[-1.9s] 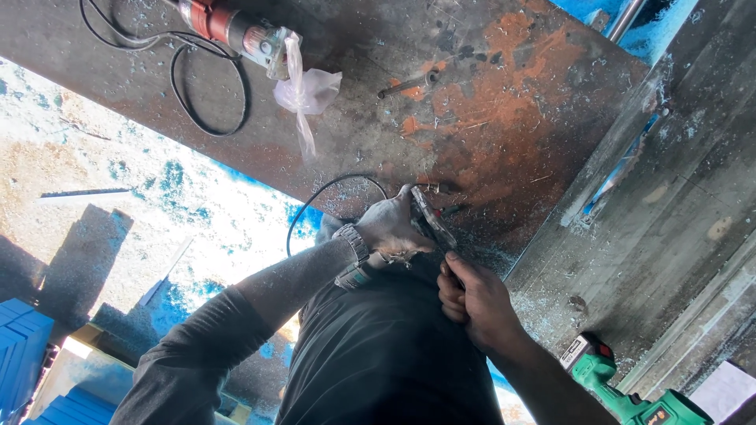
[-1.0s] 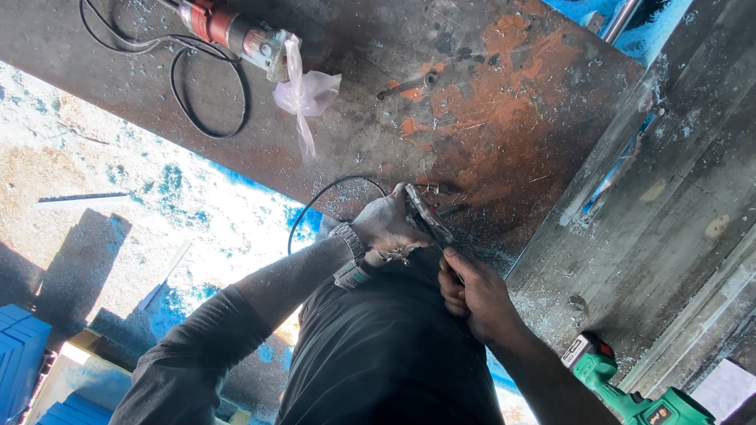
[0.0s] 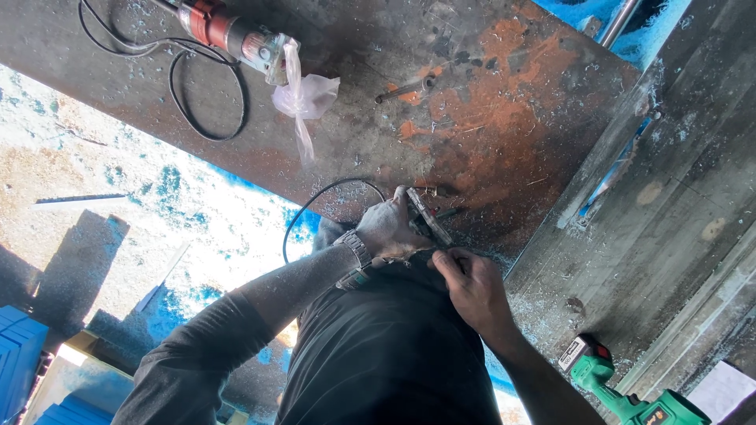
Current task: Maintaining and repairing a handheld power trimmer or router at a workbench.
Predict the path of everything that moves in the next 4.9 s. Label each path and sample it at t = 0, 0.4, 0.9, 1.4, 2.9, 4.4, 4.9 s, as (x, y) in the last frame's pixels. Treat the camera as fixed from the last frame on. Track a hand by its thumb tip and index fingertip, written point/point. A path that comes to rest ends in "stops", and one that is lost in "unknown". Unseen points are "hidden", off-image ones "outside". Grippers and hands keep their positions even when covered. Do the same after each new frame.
silver and green trim router: (396, 251) (398, 253) (402, 266) (406, 281) (397, 280) (381, 331) (385, 349)
black wrench: (444, 249) (446, 252) (439, 230) (444, 236) (421, 234) (393, 244) (395, 278)
thin hex key: hidden hidden hidden (466, 227) (481, 238) hidden (491, 280)
left hand: (430, 238)/(405, 197) (430, 240)/(408, 198) (437, 269)/(431, 239) (432, 273)/(430, 268) (433, 285)/(411, 262) (385, 342)/(429, 309) (390, 381)/(432, 346)
right hand: (437, 257)/(433, 274) (442, 257)/(447, 262) (427, 234)/(433, 226) (428, 239)/(433, 238) (466, 240)/(465, 229) (464, 347)/(462, 346) (458, 374)/(461, 375)

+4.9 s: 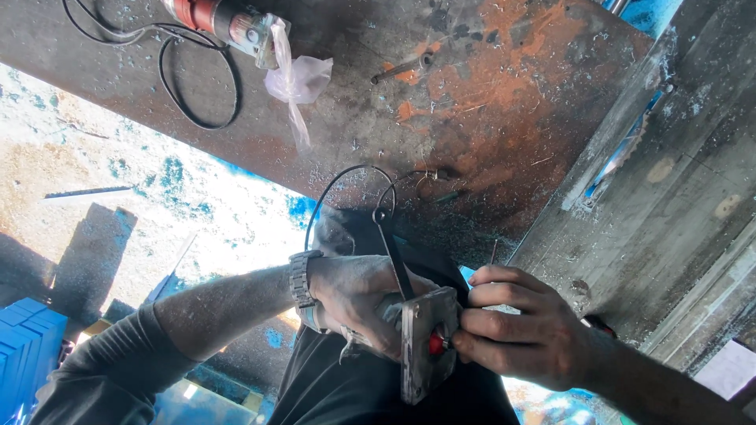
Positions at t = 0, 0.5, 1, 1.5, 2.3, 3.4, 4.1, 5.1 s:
black wrench: (393, 255) (389, 261) (390, 261) (391, 254) (388, 259) (395, 245) (401, 244) (404, 244)
thin hex key: (493, 255) (494, 262) (495, 267) (492, 264) (489, 264) (497, 262) (495, 269) (494, 277)
left hand: (389, 359)/(432, 324) (391, 362)/(435, 326) (400, 360)/(437, 327) (394, 353)/(429, 322) (388, 358)/(418, 326) (404, 284)/(416, 317) (408, 281)/(415, 317) (418, 280)/(410, 317)
right hand: (459, 352)/(462, 352) (451, 353)/(456, 352) (463, 356)/(458, 347) (462, 348)/(468, 341) (453, 353)/(458, 345) (450, 358)/(454, 339) (454, 354)/(455, 339) (463, 349)/(461, 333)

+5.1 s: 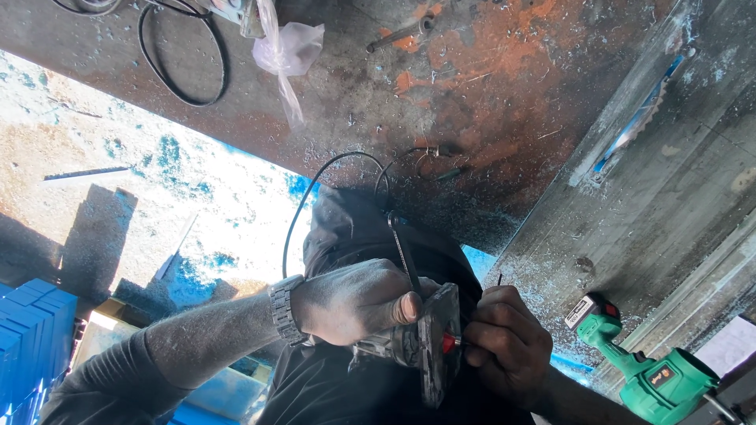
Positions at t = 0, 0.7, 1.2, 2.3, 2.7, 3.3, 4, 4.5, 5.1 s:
silver and green trim router: (387, 340) (386, 335) (385, 332) (388, 341) (387, 342) (384, 341) (389, 354) (379, 352) (363, 277)
black wrench: (403, 254) (402, 246) (407, 248) (431, 256) (424, 256) (429, 254) (441, 270) (424, 264) (375, 186)
thin hex key: (499, 281) (496, 276) (504, 263) (509, 295) (507, 295) (506, 289) (523, 295) (506, 284) (465, 246)
left hand: (417, 302)/(409, 328) (415, 294)/(386, 324) (412, 295)/(385, 317) (429, 309)/(396, 325) (423, 304)/(384, 323) (427, 311)/(391, 329) (431, 326)/(398, 336) (422, 323)/(389, 336) (378, 234)/(399, 247)
right hand: (464, 356)/(462, 338) (462, 348)/(462, 332) (464, 349)/(468, 334) (490, 354)/(484, 347) (485, 355)/(479, 346) (485, 362)/(474, 357) (485, 381)/(494, 379) (476, 361)/(485, 359) (472, 257)/(471, 254)

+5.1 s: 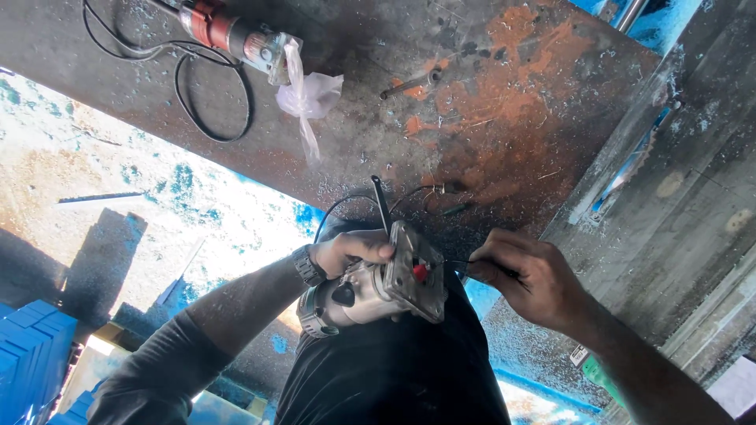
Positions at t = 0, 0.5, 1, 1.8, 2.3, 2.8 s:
silver and green trim router: (370, 292) (367, 292) (373, 313) (376, 328) (375, 317) (372, 315)
black wrench: (383, 208) (381, 201) (383, 217) (395, 237) (395, 229) (383, 226)
thin hex key: (465, 262) (466, 264) (465, 295) (476, 320) (482, 320) (496, 324)
left hand: (385, 251)/(404, 265) (375, 261)/(398, 227) (385, 269)/(404, 256) (401, 292)/(422, 286) (402, 287)/(423, 281) (389, 277)/(414, 269)
right hand: (472, 272)/(471, 270) (480, 269)/(475, 270) (482, 284)/(475, 284) (487, 293)/(483, 296) (504, 296)/(499, 297) (495, 330)/(495, 326)

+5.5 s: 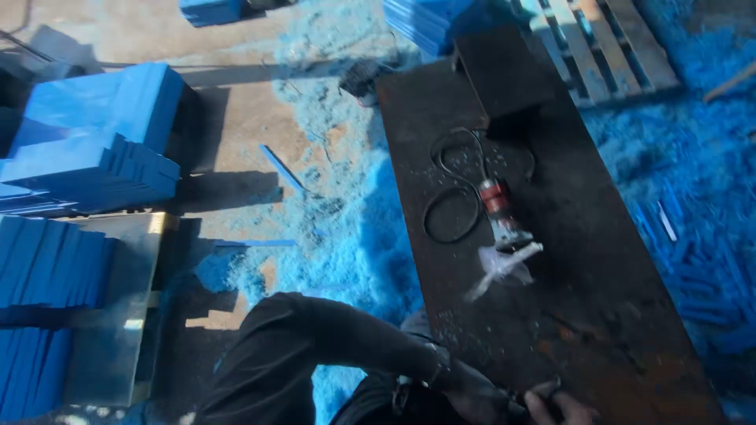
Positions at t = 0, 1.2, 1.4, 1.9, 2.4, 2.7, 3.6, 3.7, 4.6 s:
silver and green trim router: (472, 405) (468, 396) (468, 396) (479, 405) (484, 407) (487, 409) (514, 423) outside outside
black wrench: hidden outside outside (572, 389) (569, 382) (573, 385) (582, 375) (579, 379) (600, 412)
left hand: (521, 423)/(514, 404) (495, 422)/(493, 381) (495, 422)/(493, 381) outside/(511, 400) (549, 406)/(508, 405) (550, 408)/(508, 411) (560, 405)/outside (557, 409)/(516, 424) outside
right hand: (534, 398)/(534, 394) outside/(552, 419) outside (559, 396)/(560, 393) (554, 390)/(547, 390) (560, 396)/(551, 395) outside outside outside

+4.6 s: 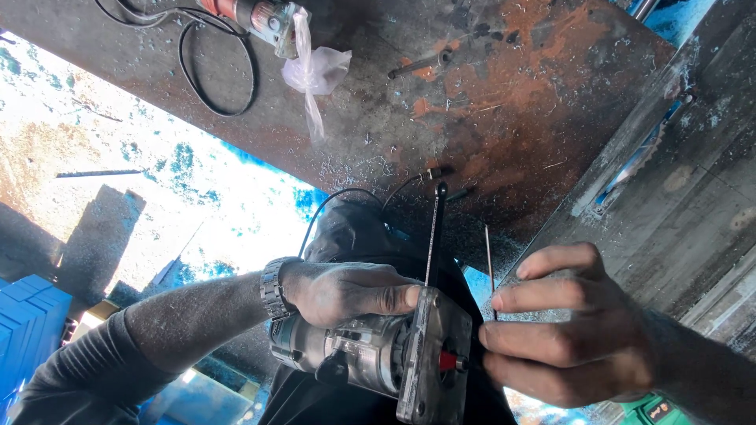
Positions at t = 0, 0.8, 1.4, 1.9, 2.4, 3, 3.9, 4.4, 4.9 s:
silver and green trim router: (369, 354) (380, 379) (375, 367) (368, 363) (372, 338) (371, 347) (371, 347) (369, 350) (367, 353)
black wrench: (435, 236) (436, 271) (432, 258) (437, 256) (434, 231) (438, 243) (437, 241) (435, 244) (432, 260)
thin hex key: (490, 274) (501, 314) (493, 306) (491, 301) (477, 243) (479, 253) (481, 262) (480, 264) (491, 290)
left hand: (413, 291)/(399, 332) (414, 333)/(382, 356) (411, 317)/(388, 348) (413, 315)/(397, 343) (414, 287)/(415, 316) (406, 308)/(421, 303) (413, 312)/(428, 299) (420, 295)/(391, 327) (418, 313)/(383, 334)
right hand: (484, 368)/(494, 383) (517, 419)/(512, 408) (487, 406)/(486, 407) (491, 382)/(484, 397) (485, 346)/(482, 341) (471, 355)/(466, 340) (458, 351)/(466, 340) (458, 355)/(462, 341) (478, 367)/(474, 363)

